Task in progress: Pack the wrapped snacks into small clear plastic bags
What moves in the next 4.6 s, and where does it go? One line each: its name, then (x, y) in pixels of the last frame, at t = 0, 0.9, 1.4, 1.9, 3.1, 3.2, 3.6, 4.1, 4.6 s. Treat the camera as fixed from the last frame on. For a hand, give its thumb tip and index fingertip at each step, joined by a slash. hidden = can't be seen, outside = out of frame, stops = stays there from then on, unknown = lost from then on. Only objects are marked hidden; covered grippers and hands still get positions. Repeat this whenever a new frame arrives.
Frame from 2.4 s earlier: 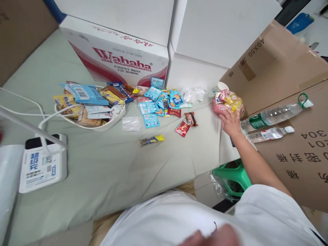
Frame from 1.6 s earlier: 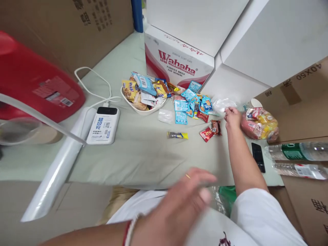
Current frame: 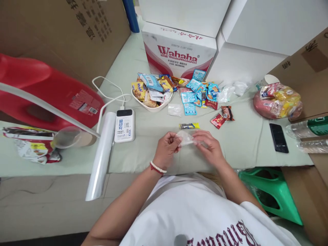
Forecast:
clear plastic bag: (187, 138) (184, 136) (199, 127) (190, 137) (195, 144) (195, 146) (192, 145) (195, 142) (196, 139)
left hand: (185, 137)/(178, 140) (170, 143)/(164, 145) (202, 140)/(195, 134) (179, 126)/(179, 136) (194, 127)/(190, 131) (195, 127)/(189, 130) (192, 127)/(191, 130) (198, 133)/(196, 134) (187, 125)/(187, 131)
right hand: (194, 144)/(191, 141) (209, 126)/(209, 127) (208, 131)/(204, 135) (205, 132)/(206, 134) (206, 134)/(202, 132) (204, 135)/(199, 133) (201, 140)/(195, 137) (200, 130)/(199, 130) (212, 122)/(211, 126)

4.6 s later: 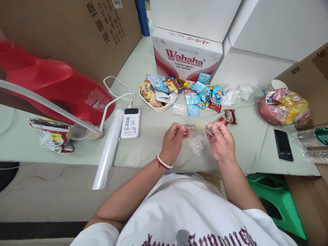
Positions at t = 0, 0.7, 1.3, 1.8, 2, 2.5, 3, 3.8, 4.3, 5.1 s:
clear plastic bag: (197, 140) (202, 136) (185, 142) (190, 150) (192, 149) (194, 151) (185, 141) (189, 144) (185, 144) (194, 149)
left hand: (188, 126)/(188, 132) (180, 124)/(175, 127) (163, 127)/(160, 133) (182, 135)/(179, 141) (192, 138)/(189, 144) (197, 141)/(193, 145) (157, 135)/(155, 141) (169, 144)/(163, 149) (167, 152)/(169, 150) (178, 155)/(181, 147)
right hand: (213, 124)/(212, 128) (247, 119)/(232, 121) (203, 133)/(204, 135) (197, 143)/(198, 146) (192, 145)/(192, 146) (195, 142)/(197, 144) (208, 145)/(209, 147) (215, 148)/(216, 151) (203, 155)/(196, 155) (213, 164)/(204, 164)

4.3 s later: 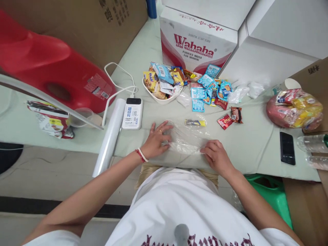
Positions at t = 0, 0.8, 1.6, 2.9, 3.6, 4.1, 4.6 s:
clear plastic bag: (187, 140) (195, 146) (193, 145) stops
brown snack packet: (236, 115) (236, 115) (238, 109) (219, 100) (218, 102) (216, 101) (191, 141)
dark red snack packet: (221, 104) (221, 104) (221, 104) (218, 101) (216, 102) (214, 101) (186, 140)
left hand: (168, 147)/(170, 145) (178, 150)/(183, 142) (169, 149)/(175, 135) (172, 152)/(175, 137) (171, 152)/(174, 138) (172, 152)/(174, 135) (172, 154)/(173, 135)
right hand: (204, 153)/(197, 151) (213, 162)/(205, 161) (231, 113)/(235, 111) (214, 105)/(219, 99) (214, 107)/(218, 98) (212, 105)/(215, 95) (193, 145)/(185, 135)

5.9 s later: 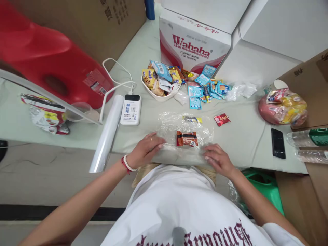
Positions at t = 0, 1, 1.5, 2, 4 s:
clear plastic bag: (186, 137) (190, 130) (187, 136) (181, 137) (241, 97)
brown snack packet: (188, 140) (192, 137) (191, 140) (185, 137) (241, 98)
left hand: (161, 146)/(165, 146) (186, 140)/(188, 139) (185, 140)/(187, 140) unknown
right hand: (208, 157)/(202, 155) (204, 124)/(204, 123) (190, 130)/(190, 132) (191, 146)/(182, 145) (250, 96)/(249, 97)

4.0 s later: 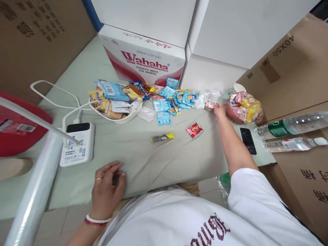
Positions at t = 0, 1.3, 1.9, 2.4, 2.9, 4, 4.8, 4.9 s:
clear plastic bag: (203, 100) (167, 153) (166, 148) (166, 151) (171, 148) (159, 153) (154, 149) (153, 152)
left hand: (124, 174)/(123, 167) (142, 152)/(144, 154) (151, 156)/(151, 159) (149, 162)/(152, 159) (126, 150)/(125, 153) (147, 157)/(147, 162) (141, 164)/(138, 165) (137, 158)/(133, 160)
right hand: (217, 102)/(216, 103) (168, 158)/(170, 156) (159, 161)/(165, 161) (157, 153)/(161, 153) (177, 157)/(181, 157) (158, 146)/(160, 149) (157, 161)/(163, 160) (156, 164)/(162, 163)

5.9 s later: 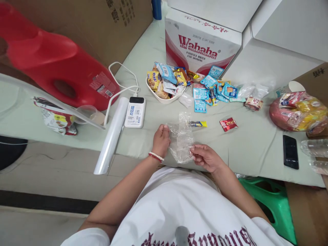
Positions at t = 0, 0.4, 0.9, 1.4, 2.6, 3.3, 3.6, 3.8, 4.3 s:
clear plastic bag: (181, 140) (184, 145) (185, 143) (187, 145) (191, 144) stops
light blue snack packet: (200, 106) (200, 106) (200, 106) (200, 106) (200, 106) (198, 106) (205, 113) (206, 110) (199, 96)
left hand: (168, 123)/(168, 133) (172, 131)/(170, 139) (166, 129)/(165, 137) unknown
right hand: (190, 150)/(193, 154) (199, 145)/(198, 151) (207, 142)/(206, 146) (217, 145)/(217, 150) (211, 131)/(210, 133) (200, 104)/(208, 104) (203, 111)/(211, 111) (203, 113)/(211, 111) (199, 99)/(200, 91)

